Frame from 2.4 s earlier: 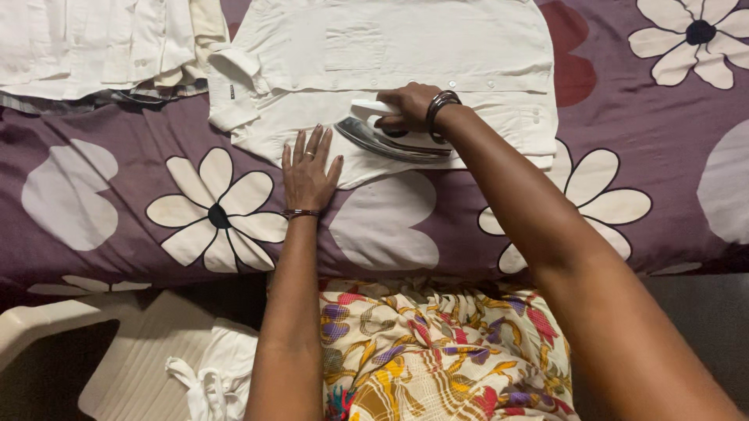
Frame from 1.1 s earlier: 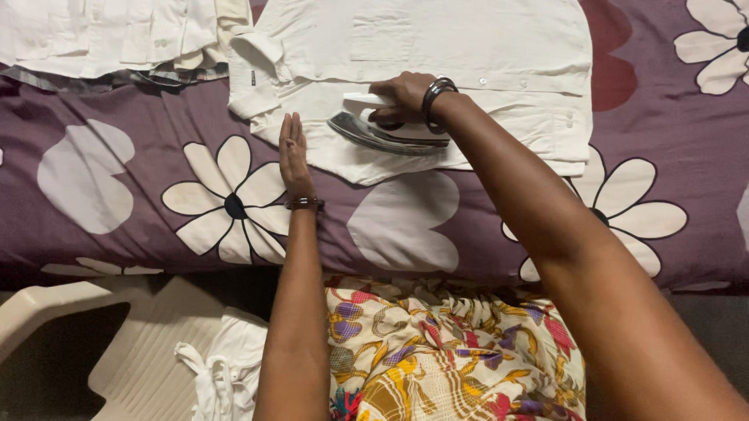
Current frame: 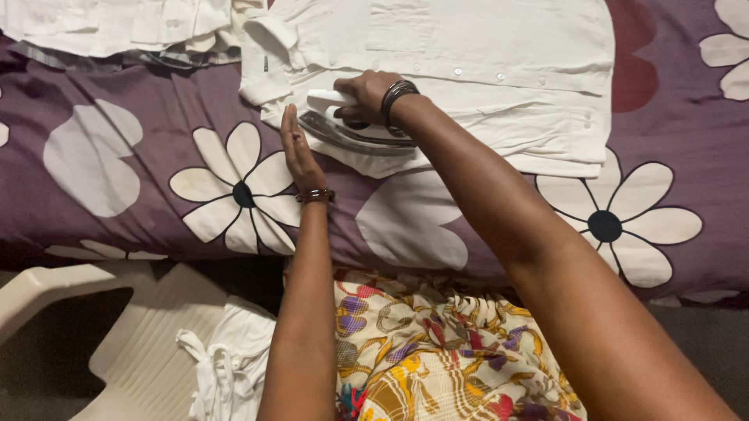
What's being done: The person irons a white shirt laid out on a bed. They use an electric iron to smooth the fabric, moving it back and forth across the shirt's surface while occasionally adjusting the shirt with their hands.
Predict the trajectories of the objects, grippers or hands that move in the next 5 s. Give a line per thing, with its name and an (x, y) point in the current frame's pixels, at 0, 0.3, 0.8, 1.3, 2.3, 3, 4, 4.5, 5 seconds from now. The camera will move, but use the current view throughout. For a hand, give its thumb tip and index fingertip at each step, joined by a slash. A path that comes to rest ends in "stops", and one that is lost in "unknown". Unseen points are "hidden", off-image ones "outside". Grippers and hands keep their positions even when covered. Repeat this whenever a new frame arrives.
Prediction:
white and chrome electric iron: (355, 124) (368, 120) (410, 119) (443, 123) (474, 145) (417, 160) (401, 159) (366, 146) (363, 111)
left hand: (295, 135)/(284, 108) (304, 134)/(292, 107) (309, 133)/(296, 106) (314, 128)/(306, 109) (328, 140)/(328, 117) (328, 140)/(327, 116) (304, 122)/(310, 107) (292, 125)/(289, 110) (380, 188)/(372, 179)
right hand: (335, 118)/(340, 94) (351, 114)/(356, 94) (395, 108)/(402, 90) (430, 111)/(438, 96) (464, 133)/(475, 119) (405, 160)/(404, 137) (388, 158)/(386, 130) (349, 135)/(350, 110) (353, 102)/(357, 70)

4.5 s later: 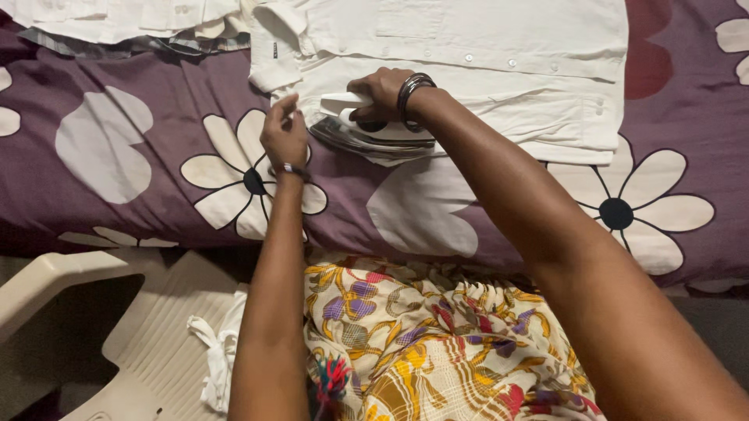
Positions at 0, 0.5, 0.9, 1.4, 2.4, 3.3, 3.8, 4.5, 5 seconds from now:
white and chrome electric iron: (370, 131) (366, 96) (369, 117) (355, 112) (358, 146) (371, 140) (399, 144) (432, 141) (472, 135)
left hand: (296, 113)/(294, 97) (384, 173)/(376, 164) (383, 166)/(382, 162) (387, 174)/(386, 173) (288, 125)/(297, 100) (338, 135)/(333, 108) (338, 137)/(331, 107) (387, 133)/(377, 103) (389, 134)/(379, 103)
right hand: (352, 120)/(354, 96) (356, 86)/(359, 56) (355, 110)/(352, 78) (339, 102)/(342, 81) (336, 127)/(346, 109) (361, 122)/(371, 94) (390, 122)/(402, 96) (426, 121)/(439, 94) (474, 115)/(485, 92)

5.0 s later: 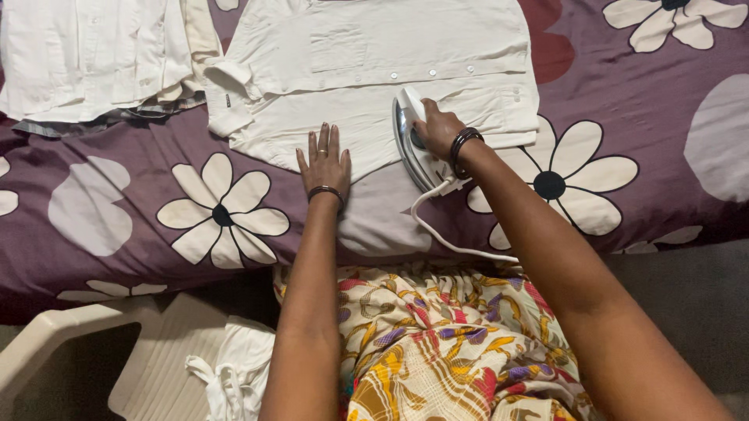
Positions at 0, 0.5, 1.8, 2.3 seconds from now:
white and chrome electric iron: (421, 141) (428, 145) (475, 160) (457, 159)
left hand: (347, 153)/(334, 126) (369, 155)/(362, 127) (371, 158)/(357, 130) (379, 156)/(368, 127)
right hand: (417, 123)/(426, 100) (421, 125)/(429, 110) (471, 143)/(472, 116) (452, 136)/(455, 114)

